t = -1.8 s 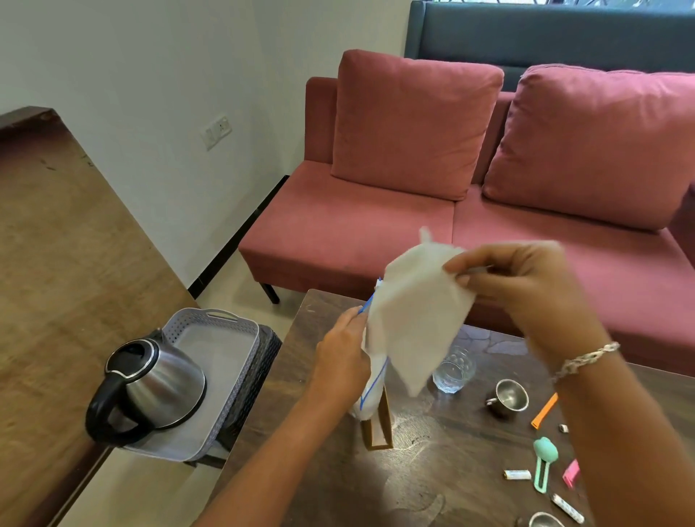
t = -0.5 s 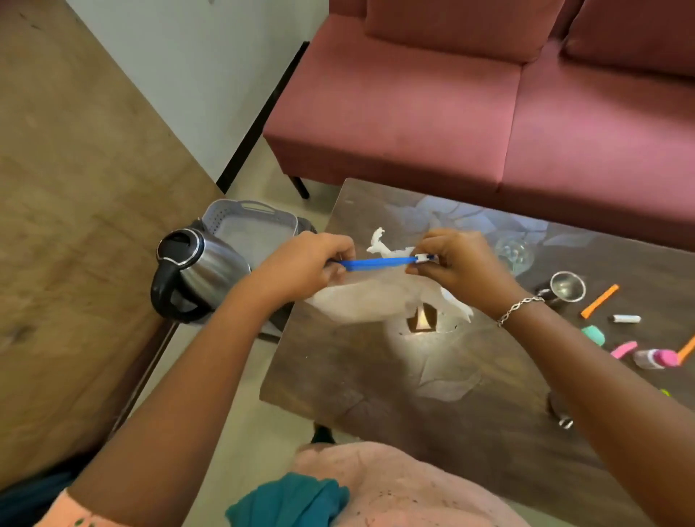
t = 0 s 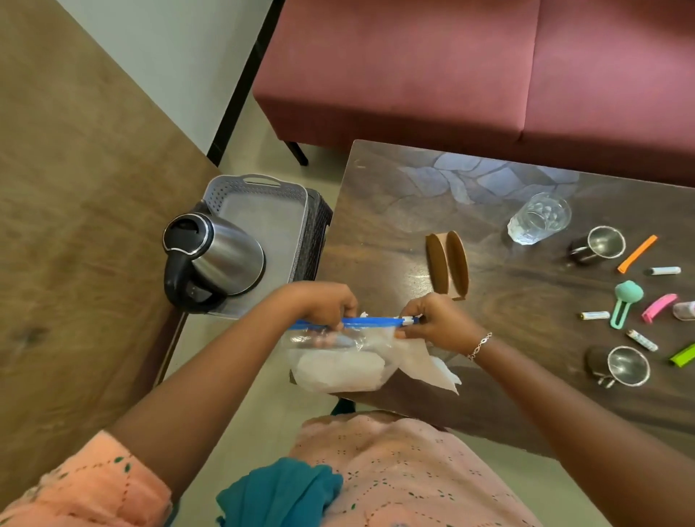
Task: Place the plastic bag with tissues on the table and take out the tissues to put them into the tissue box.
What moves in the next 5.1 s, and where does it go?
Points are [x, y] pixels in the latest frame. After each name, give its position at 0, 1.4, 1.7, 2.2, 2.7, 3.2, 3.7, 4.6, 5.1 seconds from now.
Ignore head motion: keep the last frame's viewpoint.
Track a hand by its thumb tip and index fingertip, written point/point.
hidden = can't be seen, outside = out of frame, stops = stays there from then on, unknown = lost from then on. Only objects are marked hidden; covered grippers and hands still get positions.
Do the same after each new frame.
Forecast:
white paper tissue: [426, 365] [468, 237] [482, 238] [494, 220] [503, 238] [530, 248] [481, 247] [454, 234] [453, 257]
clear zip bag of tissues: [345, 355] [363, 304] stops
left hand: [337, 321]/[344, 325] [411, 255]/[406, 228] [419, 237]/[424, 228] [427, 229]/[424, 202] [441, 250]/[435, 232] [519, 251]/[525, 229] [483, 235]/[477, 220] [437, 267]/[429, 234] [423, 281]/[415, 249]
right hand: [394, 330]/[400, 325] [521, 202]/[534, 193] [543, 204]/[560, 195] [573, 211]/[569, 189] [567, 201]/[570, 201] [547, 166]/[542, 158] [500, 251]/[496, 239] [474, 249]/[471, 248] [475, 250]/[480, 251]

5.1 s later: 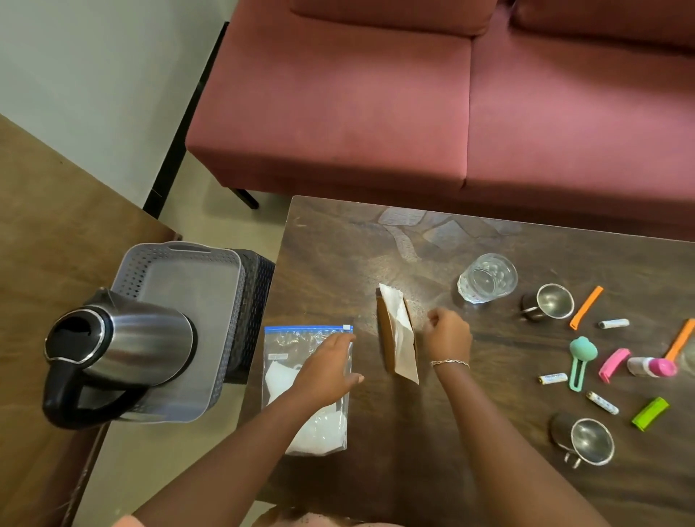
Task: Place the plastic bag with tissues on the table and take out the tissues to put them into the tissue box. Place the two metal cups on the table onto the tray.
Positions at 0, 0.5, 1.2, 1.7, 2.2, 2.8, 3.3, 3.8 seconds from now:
white paper tissue: [401, 329] [388, 307] [384, 248] [381, 246] [393, 244] stops
wooden tissue holder: [391, 335] [387, 324] [389, 259] [385, 257] [391, 257] stops
small steel cup: [549, 303] [549, 303] [549, 303] [549, 303] [549, 303] [549, 303] [551, 302] [553, 318]
small steel cup: [584, 439] [584, 439] [584, 439] [584, 439] [584, 439] [584, 439] [590, 440] [608, 428]
left hand: [366, 369]/[357, 328] [373, 366]/[364, 326] [382, 351]/[375, 317] [386, 354]/[379, 318] [408, 390]/[404, 349] [505, 351]/[490, 325] [529, 311]/[527, 306] [533, 330]/[547, 341]
right hand: [423, 322]/[429, 321] [402, 334]/[408, 315] [409, 244]/[400, 232] [405, 253]/[400, 230] [466, 368]/[471, 334] [591, 455]/[638, 456] [566, 454]/[561, 453] [576, 446]/[572, 441]

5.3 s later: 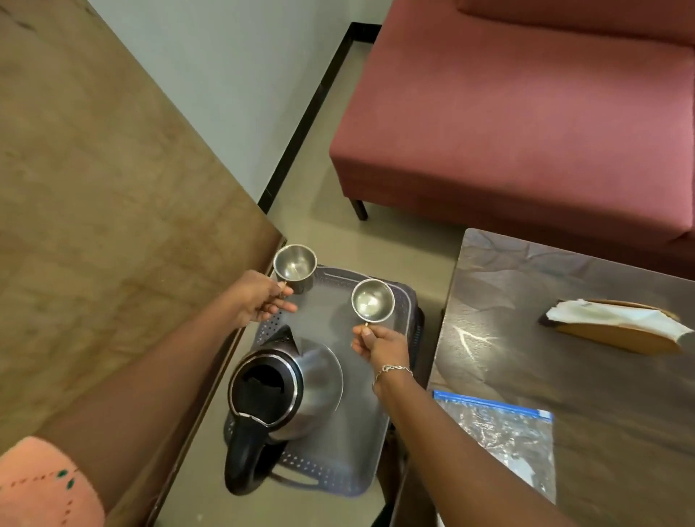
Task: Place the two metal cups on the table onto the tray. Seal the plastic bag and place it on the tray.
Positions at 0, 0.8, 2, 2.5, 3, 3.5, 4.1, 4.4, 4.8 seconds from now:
clear zip bag of tissues: [502, 451] [502, 451] [502, 451] [479, 476] [474, 474] [534, 482] outside hidden hidden
small steel cup: [295, 266] [297, 286] [299, 294] stops
small steel cup: [372, 301] [335, 299] [338, 307] stops
left hand: [278, 289]/[289, 296] [286, 303]/[294, 311] [472, 461]/[471, 455] outside/[492, 503] outside/[489, 483] outside/[505, 478] unknown
right hand: [362, 333]/[351, 331] [327, 325]/[321, 324] [594, 457]/[601, 451] [533, 521]/[552, 526] [522, 517]/[536, 523] [599, 521]/outside outside unknown

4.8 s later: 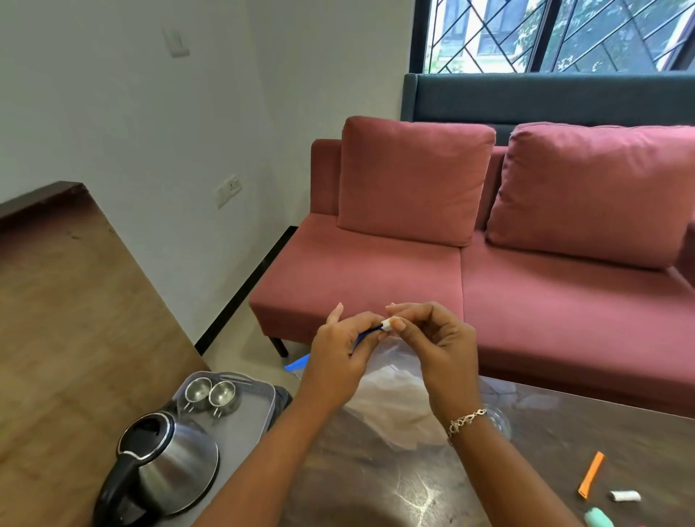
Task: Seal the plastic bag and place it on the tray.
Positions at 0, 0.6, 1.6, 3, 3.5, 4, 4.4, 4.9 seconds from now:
clear zip bag of tissues: [389, 391] [381, 350] [419, 293] [309, 332] [221, 362] [193, 398] [193, 414] [194, 416]
left hand: [388, 324]/[393, 327] [416, 282]/[404, 291] [370, 262]/[364, 258] [256, 316]/[246, 289] [170, 350]/[166, 342] [146, 383]/[145, 376] [147, 403]/[146, 395] [140, 381]/[143, 368]
right hand: [391, 322]/[393, 323] [412, 272]/[413, 281] [518, 203]/[511, 212] [345, 333]/[345, 327] [239, 356]/[242, 358] [213, 396]/[203, 390] [207, 413]/[204, 406] [246, 396]/[236, 374]

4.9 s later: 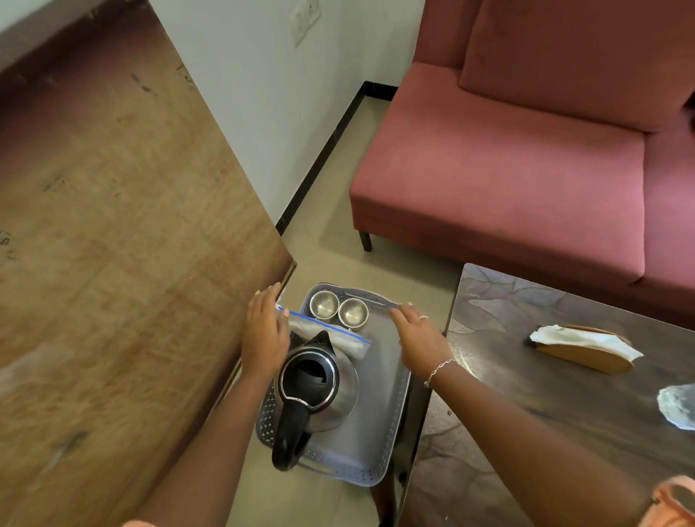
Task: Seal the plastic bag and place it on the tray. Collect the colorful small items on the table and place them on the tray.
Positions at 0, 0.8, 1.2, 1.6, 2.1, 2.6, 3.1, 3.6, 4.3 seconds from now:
mint green plastic scoop: hidden outside outside outside outside outside outside outside [497, 425]
small white bottle with pink cap: hidden outside outside outside outside outside outside outside [591, 438]
left hand: [289, 312]/[283, 291] [676, 476]/[642, 412] outside outside outside outside outside outside [501, 434]/[499, 443]
right hand: [416, 339]/[396, 308] outside outside outside outside outside outside outside [604, 459]/[602, 441]

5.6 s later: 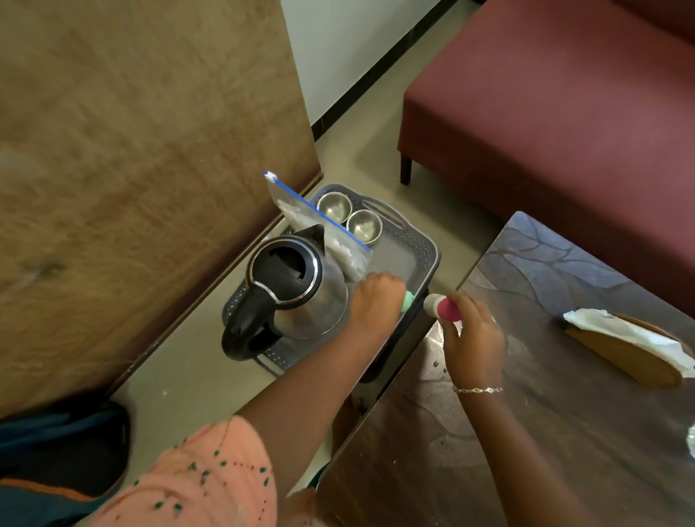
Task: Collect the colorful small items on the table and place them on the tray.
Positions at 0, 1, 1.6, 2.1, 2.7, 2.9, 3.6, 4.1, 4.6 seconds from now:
mint green plastic scoop: [405, 301] [388, 258] [391, 264] [394, 264] [382, 257] [382, 257] [382, 257] [382, 257] hidden
small white bottle with pink cap: [442, 308] [433, 328] [428, 336] [417, 320] [381, 268] [378, 273] [375, 275] [375, 275] hidden
left hand: [385, 325]/[385, 310] [409, 272]/[404, 255] [398, 280]/[406, 253] [400, 272]/[402, 250] [379, 321]/[367, 300] [374, 320]/[364, 301] [488, 403]/[460, 358] outside outside
right hand: [447, 319]/[449, 299] [435, 339]/[435, 317] [429, 352]/[431, 325] [421, 331]/[421, 308] [392, 268]/[384, 254] [392, 275]/[383, 265] [490, 390]/[509, 351] outside outside

